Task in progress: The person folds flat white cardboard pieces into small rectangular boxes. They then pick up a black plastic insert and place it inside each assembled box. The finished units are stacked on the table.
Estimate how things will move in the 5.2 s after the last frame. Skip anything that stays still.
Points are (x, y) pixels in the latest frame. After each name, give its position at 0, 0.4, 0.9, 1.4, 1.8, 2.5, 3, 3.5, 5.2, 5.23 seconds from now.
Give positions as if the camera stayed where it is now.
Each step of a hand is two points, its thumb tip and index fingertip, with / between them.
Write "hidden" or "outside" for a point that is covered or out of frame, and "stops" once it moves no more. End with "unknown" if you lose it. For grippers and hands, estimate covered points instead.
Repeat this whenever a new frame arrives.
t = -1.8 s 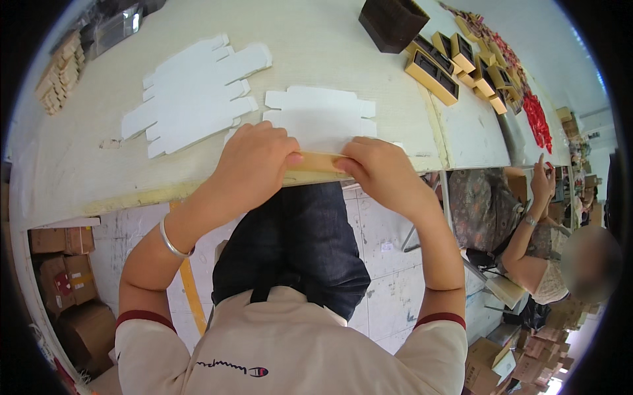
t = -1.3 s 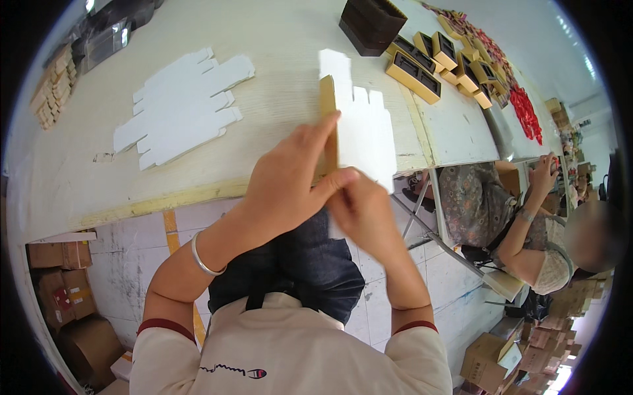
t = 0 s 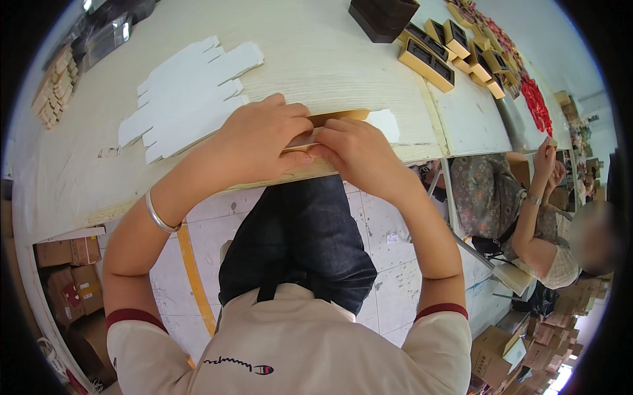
white and gold cardboard box: (316, 136) (322, 141) (321, 141) (319, 139) (324, 116) (326, 117) (303, 131) (303, 126) (308, 136) (302, 141)
left hand: (304, 153)/(297, 139) (320, 157)/(312, 139) (295, 188)/(307, 159) (319, 167)/(314, 156) (323, 151)/(327, 133) (310, 166)/(305, 155) (283, 175)/(295, 157) (299, 175)/(295, 165) (297, 182)/(278, 167) (291, 183)/(276, 165)
right hand: (323, 154)/(325, 143) (340, 180)/(325, 145) (326, 181)/(335, 169) (337, 193)/(326, 163) (334, 160)/(346, 128) (329, 167)/(325, 153) (334, 183)/(329, 165) (318, 171)/(321, 158) (329, 171)/(318, 140) (337, 151)/(330, 118)

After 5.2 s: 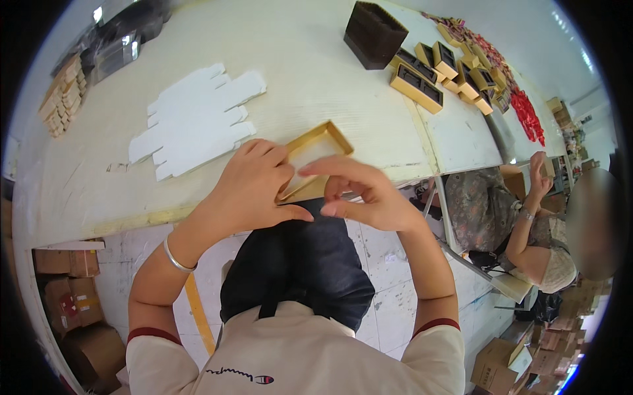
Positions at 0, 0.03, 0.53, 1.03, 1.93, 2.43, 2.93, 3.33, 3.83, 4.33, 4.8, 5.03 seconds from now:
white and gold cardboard box: (309, 160) (302, 164) (297, 144) (290, 144) (298, 174) (294, 171) (298, 151) (314, 150) (435, 69) (449, 94) stops
white and gold cardboard box: (196, 120) (196, 120) (196, 120) (196, 120) (196, 120) (196, 120) (196, 120) (196, 120) (192, 117) (220, 144) (290, 158) (290, 160)
black plastic insert: hidden hidden (377, 17) outside (313, 155) (302, 151) (300, 143) (319, 143) (440, 63) (456, 90) stops
left hand: (298, 203)/(281, 188) (293, 203)/(279, 187) (281, 174)/(292, 128) (282, 174)/(293, 112) (286, 180)/(304, 128) (297, 183)/(309, 124) (308, 195)/(322, 135) (275, 176)/(279, 107) (174, 169)/(178, 153) (191, 180)/(187, 176) (289, 196)/(289, 182) (291, 210)/(287, 197)
right hand: (328, 192)/(317, 163) (335, 173)/(328, 143) (390, 33)/(388, 34) (399, 8)/(405, 5) (364, 125)/(352, 143) (342, 184)/(328, 159) (331, 188)/(322, 157) (339, 191)/(349, 149) (427, 95)/(441, 73) (353, 182)/(365, 143) (327, 202)/(328, 182) (322, 207)/(321, 191)

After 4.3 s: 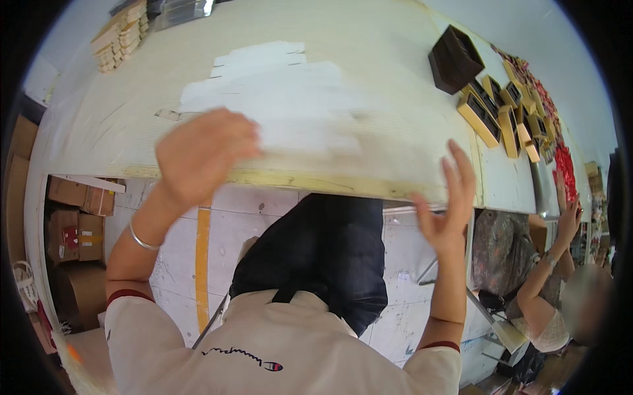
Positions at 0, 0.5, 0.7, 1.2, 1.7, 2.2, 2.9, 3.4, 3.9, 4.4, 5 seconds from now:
white and gold cardboard box: (292, 118) (353, 152) (352, 155) (397, 157) (377, 166) (367, 168) (373, 169) (382, 171) (382, 166) (389, 154) (392, 147)
left hand: (255, 145)/(254, 140) (344, 189)/(348, 175) (342, 203)/(342, 190) (371, 218)/(373, 166) (354, 137)/(385, 98) (374, 148)/(399, 134) (360, 184)/(371, 161) (345, 214)/(373, 174) (373, 200)/(372, 184) (374, 204)/(375, 182) (377, 195)/(385, 180)
right hand: (411, 192)/(435, 158) (378, 204)/(385, 186) (372, 209)/(376, 193) (406, 193)/(408, 196) (401, 229)/(401, 198) (367, 197)/(381, 182) (402, 183)/(406, 176) (376, 218)/(387, 196) (376, 207)/(384, 181) (382, 206)/(390, 188) (379, 197)/(384, 184)

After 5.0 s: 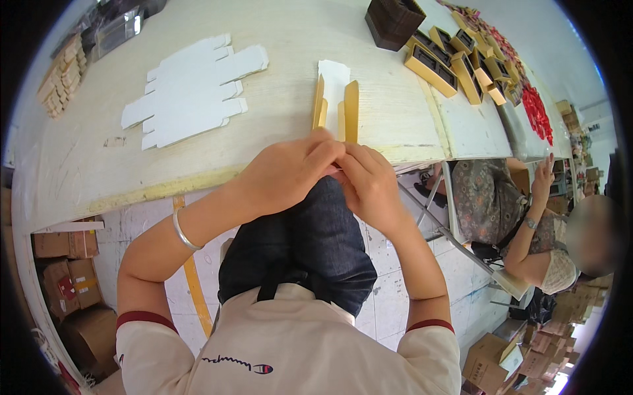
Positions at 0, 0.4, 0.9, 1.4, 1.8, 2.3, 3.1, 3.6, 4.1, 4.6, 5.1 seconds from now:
white and gold cardboard box: (334, 117) (341, 121) (317, 118) (304, 145) (304, 134) (296, 128) (296, 122) (295, 123) (297, 119) (312, 122) (289, 129)
left hand: (329, 170)/(333, 153) (323, 173)/(318, 166) (287, 149)/(289, 128) (279, 190)/(281, 165) (305, 178)/(300, 171) (306, 180)/(304, 157) (302, 169)/(301, 158) (305, 161)/(302, 149) (298, 157)/(298, 143) (288, 163)/(289, 138) (278, 157)/(268, 97)
right hand: (333, 172)/(334, 157) (336, 183)/(338, 170) (359, 149)/(365, 146) (339, 186)/(327, 166) (323, 180)/(323, 166) (322, 184)/(309, 161) (320, 174)/(309, 155) (319, 174)/(319, 158) (310, 167)/(307, 148) (317, 157)/(315, 144) (411, 16)/(409, 7)

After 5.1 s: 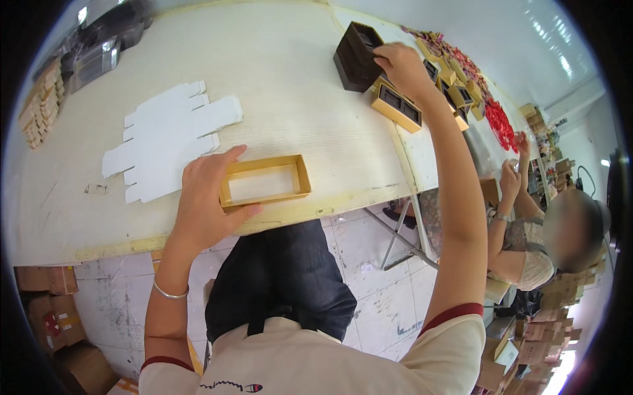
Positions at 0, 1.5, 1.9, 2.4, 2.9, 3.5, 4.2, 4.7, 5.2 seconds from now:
white and gold cardboard box: (265, 182) (278, 204) (268, 197) (269, 198) (268, 196) (278, 200) (423, 109) (433, 138) (433, 138)
black plastic insert: (368, 39) (287, 185) (281, 180) (273, 185) (274, 185) (280, 184) (430, 105) (441, 134) (441, 134)
left hand: (256, 208)/(244, 152) (278, 222)/(282, 157) (280, 216)/(287, 154) (283, 217)/(289, 159) (257, 215)/(272, 172) (263, 207)/(272, 163) unknown
right hand: (377, 56)/(375, 46) (321, 218)/(309, 193) (318, 199)/(304, 174) (298, 224)/(286, 182) (281, 229)/(281, 193) (287, 217)/(295, 166) (418, 105)/(436, 88) (194, 183)/(191, 154) (191, 186)/(195, 172)

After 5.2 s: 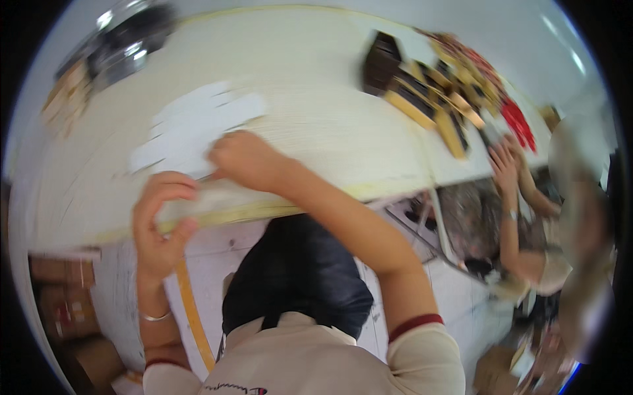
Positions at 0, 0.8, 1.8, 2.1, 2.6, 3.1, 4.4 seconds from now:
white and gold cardboard box: (196, 133) (204, 128) (301, 163) (300, 166) (328, 174) (301, 180) (312, 181)
left hand: (193, 224)/(191, 194) (141, 176)/(156, 155) (292, 204)/(289, 198) (292, 184)/(289, 181) (295, 178)/(307, 138) (285, 157)/(301, 145) (297, 205)/(284, 194)
right hand: (216, 177)/(221, 165) (221, 171)/(224, 160) (326, 206)/(323, 194) (342, 187)/(346, 186) (331, 255)/(329, 211) (319, 185)/(317, 173) (339, 190)/(346, 185)

